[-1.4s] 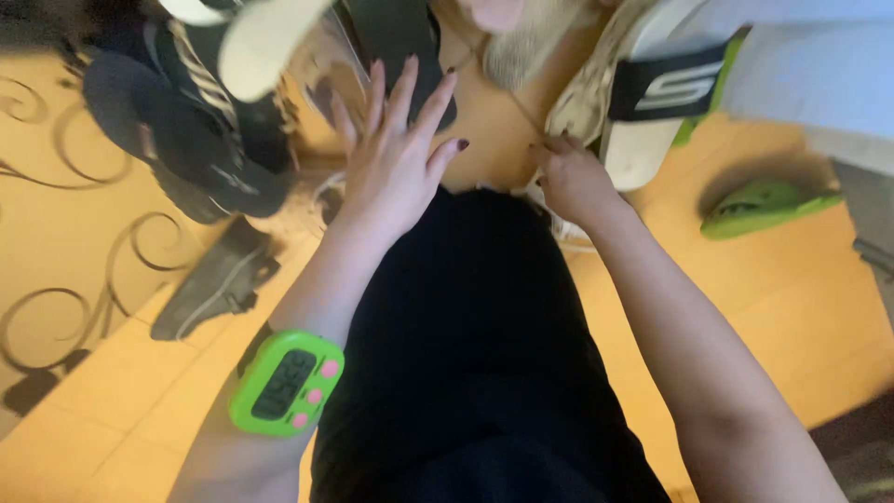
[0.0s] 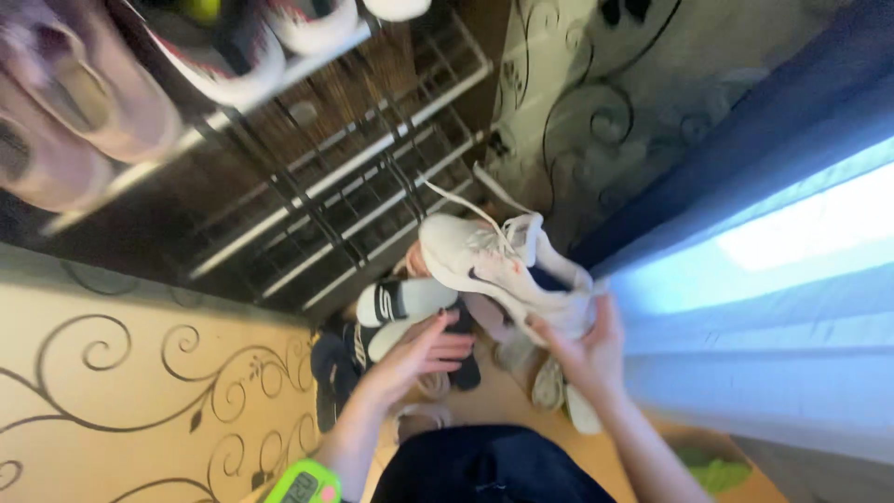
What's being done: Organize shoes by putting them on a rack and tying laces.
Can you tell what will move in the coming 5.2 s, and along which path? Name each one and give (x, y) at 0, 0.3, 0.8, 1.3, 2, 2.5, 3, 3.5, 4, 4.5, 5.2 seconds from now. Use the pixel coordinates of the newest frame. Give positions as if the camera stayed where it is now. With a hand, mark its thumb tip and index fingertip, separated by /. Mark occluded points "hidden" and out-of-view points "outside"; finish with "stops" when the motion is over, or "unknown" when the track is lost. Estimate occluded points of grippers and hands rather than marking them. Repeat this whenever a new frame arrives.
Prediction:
white Nike sneaker with black swoosh: (503, 274) (429, 243) (427, 268) (394, 247) (467, 229) (412, 219) (391, 165) (404, 207) (386, 213) (403, 199) (407, 211)
left hand: (446, 319)/(462, 331) (432, 261)/(416, 226) (413, 259)/(420, 233) (358, 257)/(414, 250) (424, 285)/(421, 222) (406, 238)/(408, 214) (376, 243)/(375, 203) (395, 253)/(385, 206) (371, 257)/(361, 213) (403, 264)/(384, 220) (421, 250)/(380, 201)
right hand: (529, 321)/(564, 284) (492, 338)/(495, 316) (445, 223)/(435, 159) (490, 236)/(483, 203) (427, 319)/(416, 248) (384, 379)/(369, 310) (418, 304)/(447, 283) (459, 250)/(466, 265) (460, 372)/(465, 364) (412, 297)/(424, 282) (427, 319)/(435, 319)

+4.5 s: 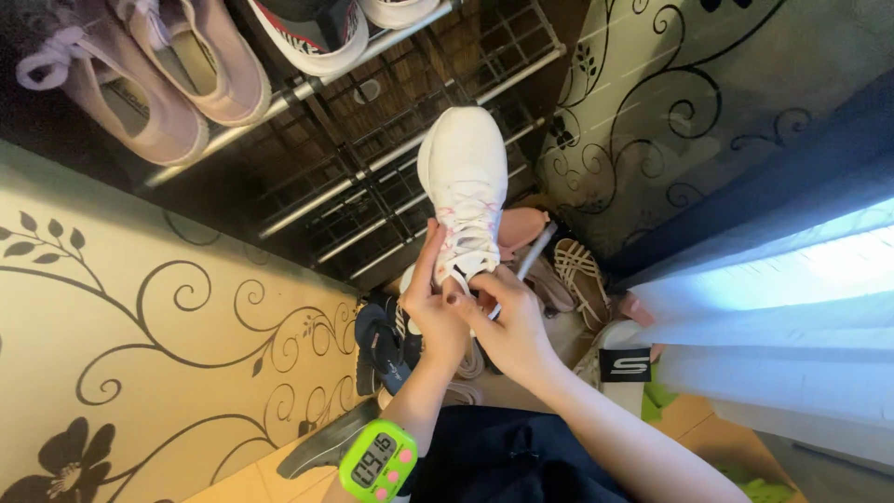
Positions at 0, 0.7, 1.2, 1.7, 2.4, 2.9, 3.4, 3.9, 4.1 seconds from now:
white Nike sneaker with black swoosh: (465, 210) (467, 220) (444, 235) (482, 337) (483, 320) (471, 273) (518, 336) (511, 314) (508, 354)
left hand: (447, 270)/(437, 227) (464, 259)/(435, 208) (436, 258)/(401, 217) (449, 298)/(434, 292) (455, 294)/(476, 300) (447, 284)/(455, 296) (480, 301)/(480, 296) (499, 311)/(493, 305) (489, 297)/(488, 317)
right hand: (456, 302)/(466, 290) (469, 325)/(474, 326) (449, 377)/(453, 377) (469, 296)/(459, 308) (465, 368)/(462, 377) (499, 341)/(495, 352) (524, 296)/(514, 284) (523, 265)/(518, 267) (509, 273)/(500, 279)

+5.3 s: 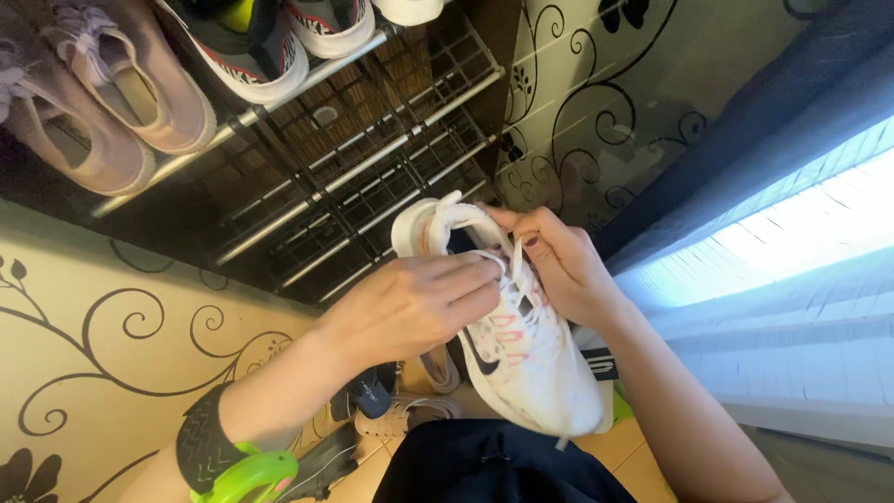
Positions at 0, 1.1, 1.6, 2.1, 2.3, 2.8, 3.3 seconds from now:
white Nike sneaker with black swoosh: (510, 328) (556, 369) (542, 352) (466, 312) (451, 305) (422, 362) (420, 369)
left hand: (465, 305)/(486, 286) (464, 320)/(472, 301) (474, 326)/(477, 302) (451, 311)/(459, 302) (445, 315)/(450, 306) (422, 387)/(414, 381) (426, 395)/(418, 383)
right hand: (526, 231)/(517, 239) (486, 284)/(500, 250) (546, 269)/(547, 248) (538, 286)/(519, 284) (502, 306)/(491, 299) (452, 391)/(444, 386) (437, 391)/(435, 386)

